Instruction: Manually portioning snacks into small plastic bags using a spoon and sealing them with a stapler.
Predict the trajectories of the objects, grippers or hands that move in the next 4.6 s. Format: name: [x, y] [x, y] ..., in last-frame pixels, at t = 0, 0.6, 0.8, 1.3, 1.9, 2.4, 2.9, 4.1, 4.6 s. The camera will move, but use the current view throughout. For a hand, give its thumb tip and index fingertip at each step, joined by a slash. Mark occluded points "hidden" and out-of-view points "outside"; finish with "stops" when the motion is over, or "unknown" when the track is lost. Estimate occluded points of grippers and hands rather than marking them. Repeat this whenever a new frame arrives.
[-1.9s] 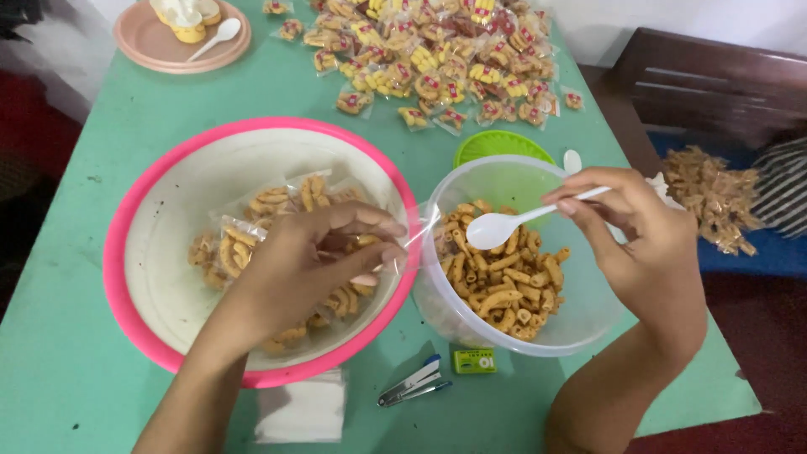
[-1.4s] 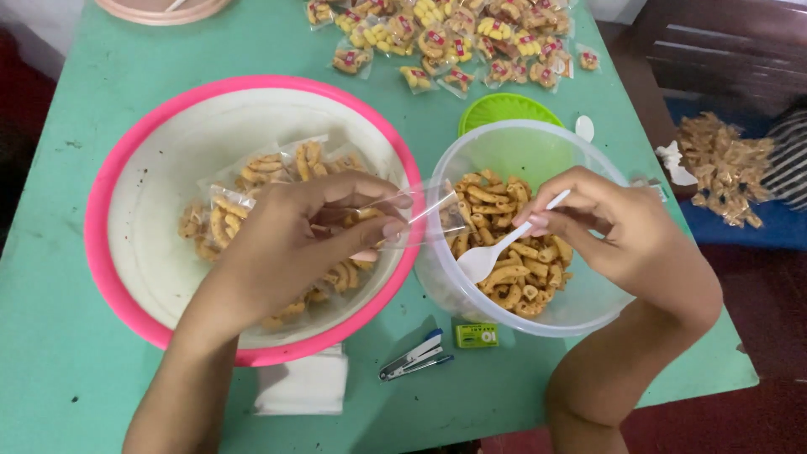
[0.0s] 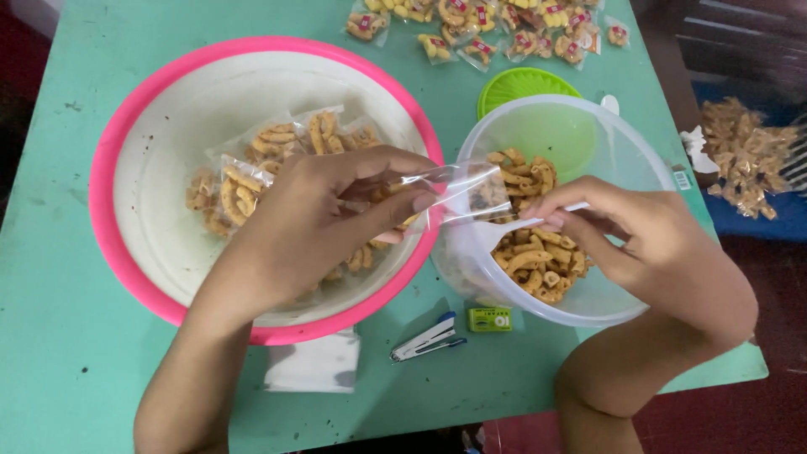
white plastic spoon: [520, 224] [550, 222] [537, 223] [591, 221] [543, 213] [536, 206] [541, 191] [600, 159] [620, 153]
small clear plastic bag of snacks: [448, 195] [455, 196] [454, 197] [452, 197] [451, 197] [448, 195] [441, 195] [436, 212] [435, 225]
long curved snack piece: hidden hidden hidden hidden hidden hidden hidden [513, 179] [524, 163]
short snack piece: hidden hidden hidden hidden [493, 239] [486, 228] [399, 192] hidden hidden
left hand: [424, 203]/[446, 181] [427, 204]/[446, 179] [426, 205]/[445, 178] [424, 206]/[443, 176] [426, 207]/[445, 177] [424, 204]/[443, 174] [424, 204]/[440, 174] [415, 221]/[441, 192] [414, 219]/[442, 213]
right hand: [556, 229]/[532, 218] [590, 208]/[567, 171] [577, 213]/[547, 175] [636, 190]/[628, 167] [575, 198]/[568, 195] [578, 199]/[575, 201] [592, 184]/[599, 188] [680, 138]/[703, 145] [729, 140]/[760, 162]

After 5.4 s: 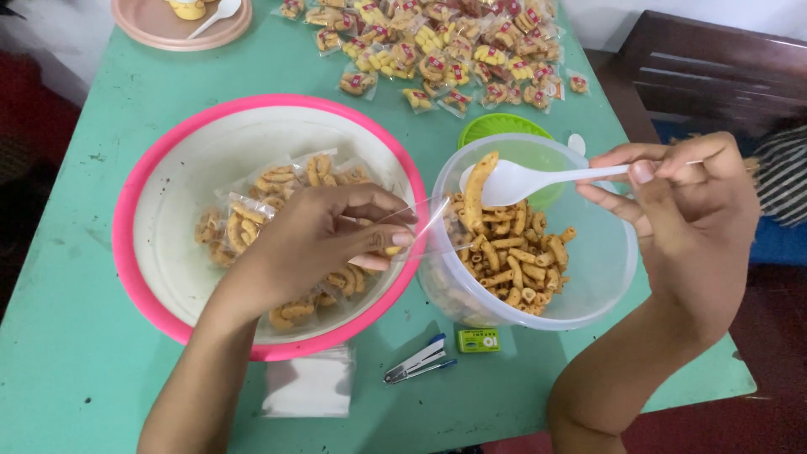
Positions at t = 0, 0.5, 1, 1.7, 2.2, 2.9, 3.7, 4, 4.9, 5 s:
white plastic spoon: [562, 175] [557, 174] [560, 168] [556, 163] [563, 160] [562, 158] [557, 158] [557, 159] [551, 159] [551, 161]
long curved snack piece: [474, 190] [469, 182] [470, 175] [468, 166] [475, 161] [471, 156] [461, 157] [462, 159] [465, 163] [470, 170]
left hand: [400, 232]/[418, 225] [407, 233]/[419, 221] [409, 240]/[422, 213] [404, 238]/[426, 208] [399, 235]/[428, 203] [393, 233]/[426, 204] [394, 229]/[421, 194] stops
right hand: [635, 165]/[660, 174] [627, 162]/[650, 174] [631, 158]/[650, 170] [630, 157]/[641, 166] [637, 153]/[656, 165] [634, 156]/[656, 170] [629, 162]/[643, 172] [632, 159]/[645, 173] [621, 155]/[632, 164] [622, 158]/[634, 163]

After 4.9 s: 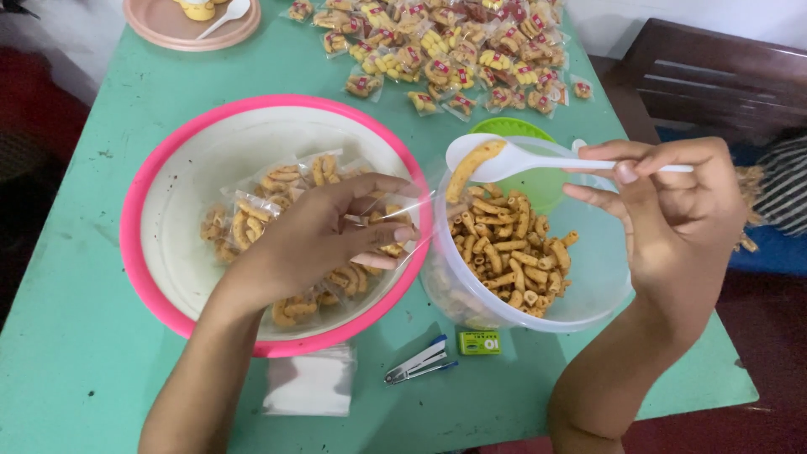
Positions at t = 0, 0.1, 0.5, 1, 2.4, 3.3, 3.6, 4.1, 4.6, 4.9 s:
white plastic spoon: [555, 163] [555, 164] [544, 164] [536, 173] [501, 292] stops
small clear plastic bag of snacks: [410, 221] [409, 221] [408, 223] [410, 220] [426, 245] [439, 255] [434, 258] [429, 253] [437, 241] [440, 242]
long curved snack piece: [469, 165] [474, 173] [469, 187] [438, 190] [472, 208] [490, 232] [488, 237] [464, 250] [449, 245] [452, 236]
left hand: [401, 226]/[424, 193] [402, 226]/[423, 191] [403, 226]/[425, 196] [407, 234]/[421, 194] [436, 264]/[458, 238] [460, 269]/[477, 252] [454, 274]/[473, 246] [445, 267]/[458, 245] [444, 257]/[452, 242] [444, 256]/[454, 243]
right hand: [625, 160]/[636, 169] [626, 163]/[637, 168] [615, 164]/[625, 168] [611, 190]/[619, 202] [511, 253]/[506, 166] [483, 246]/[517, 199] [548, 233]/[522, 218] [499, 248]/[489, 238] [483, 263]/[457, 234] [473, 255]/[459, 218]

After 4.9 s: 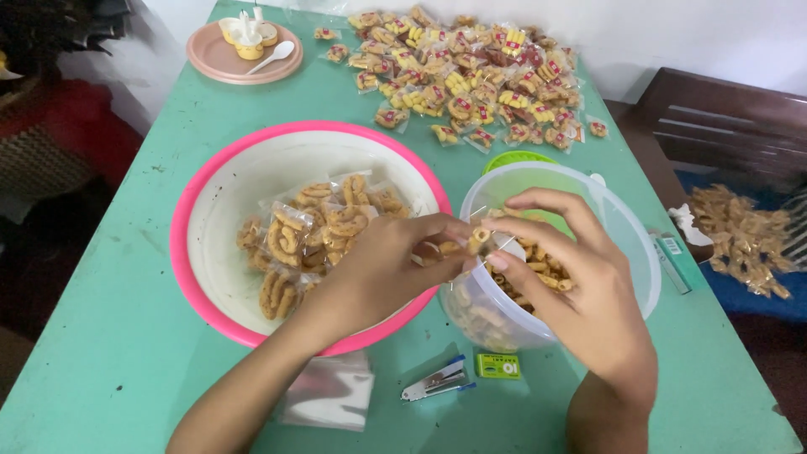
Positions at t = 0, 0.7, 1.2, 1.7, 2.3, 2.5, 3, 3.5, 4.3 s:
small clear plastic bag of snacks: [467, 246] [473, 266] [477, 263] [477, 265] [471, 270] [469, 272] [485, 282] [490, 289] [477, 263]
long curved snack piece: [478, 240] [496, 265] [501, 258] [496, 256] hidden hidden hidden hidden hidden
left hand: [470, 259]/[478, 250] [489, 275]/[507, 255] [489, 297]/[502, 258] [498, 296]/[499, 265] [491, 247]/[484, 252] [484, 247]/[464, 252] [486, 258]/[496, 242] [469, 264]/[487, 250] [470, 256]/[482, 245]
right hand: [497, 257]/[485, 223] [503, 249]/[538, 195] [510, 262]/[546, 201] [504, 265]/[545, 201] [477, 286]/[513, 196] [478, 272]/[526, 189] [503, 267]/[506, 245] [515, 251]/[507, 255] [498, 254]/[514, 224]

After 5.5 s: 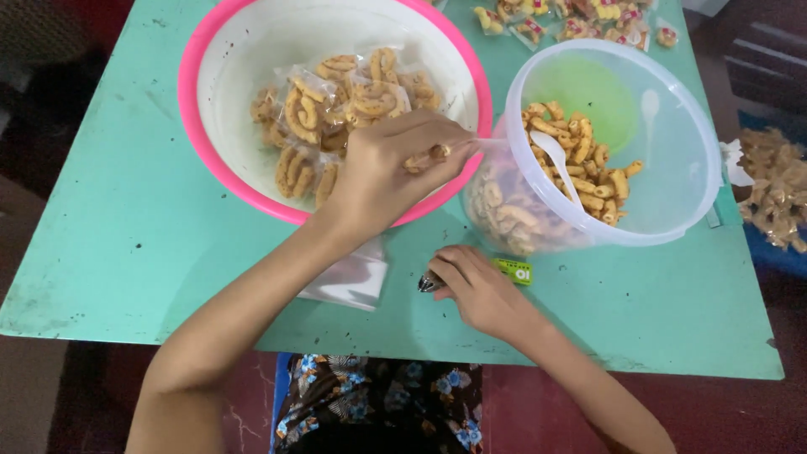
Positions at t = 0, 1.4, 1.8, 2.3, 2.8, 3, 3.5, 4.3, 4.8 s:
small clear plastic bag of snacks: [444, 154] [529, 86] [532, 93] [540, 104] [543, 114] [534, 116] [526, 106] [524, 108] [511, 87]
blue and silver stapler: [434, 280] [709, 195] [687, 182] [672, 186] [713, 151] [707, 162] [667, 166] [665, 156] outside
left hand: [469, 141]/[472, 147] [529, 178]/[565, 161] [531, 184]/[563, 170] [533, 190]/[561, 179] [519, 187]/[537, 181] [522, 182]/[553, 176] [530, 181]/[532, 178] [513, 203]/[513, 203] [510, 134]/[534, 131]
right hand: [433, 279]/[427, 262] outside/[696, 202] outside/[675, 188] [795, 293]/[646, 198] outside/[697, 179] outside/[689, 192] outside/[645, 198] outside/[644, 192] outside

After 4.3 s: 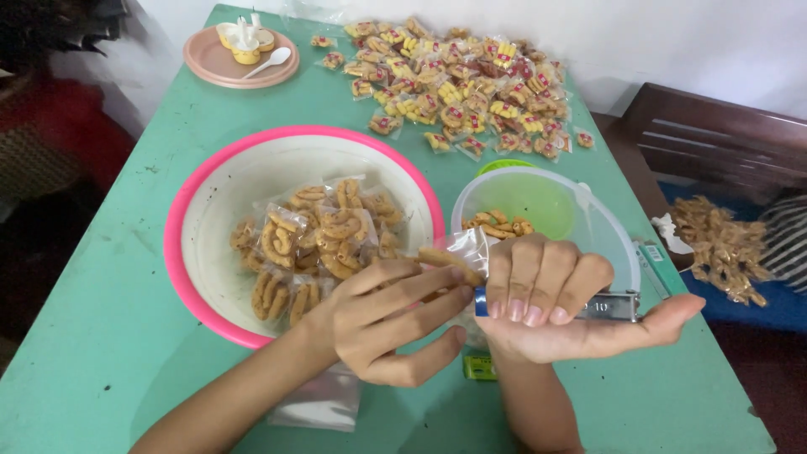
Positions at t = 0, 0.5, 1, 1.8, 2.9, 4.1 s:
small clear plastic bag of snacks: [454, 259] [441, 244] [436, 277] [425, 336] [303, 238] hidden
blue and silver stapler: [556, 304] [693, 417] [417, 410] [421, 423] [420, 398] hidden
left hand: [456, 338]/[456, 338] [446, 277]/[463, 278] [443, 285]/[457, 251] [403, 331]/[381, 309] [423, 386]/[428, 390] [438, 427]/[447, 412]
right hand: [696, 318]/[557, 322] outside/[718, 432] [393, 419]/[411, 400] [473, 367]/[489, 351] [325, 258]/[324, 241] [332, 396]/[289, 401]

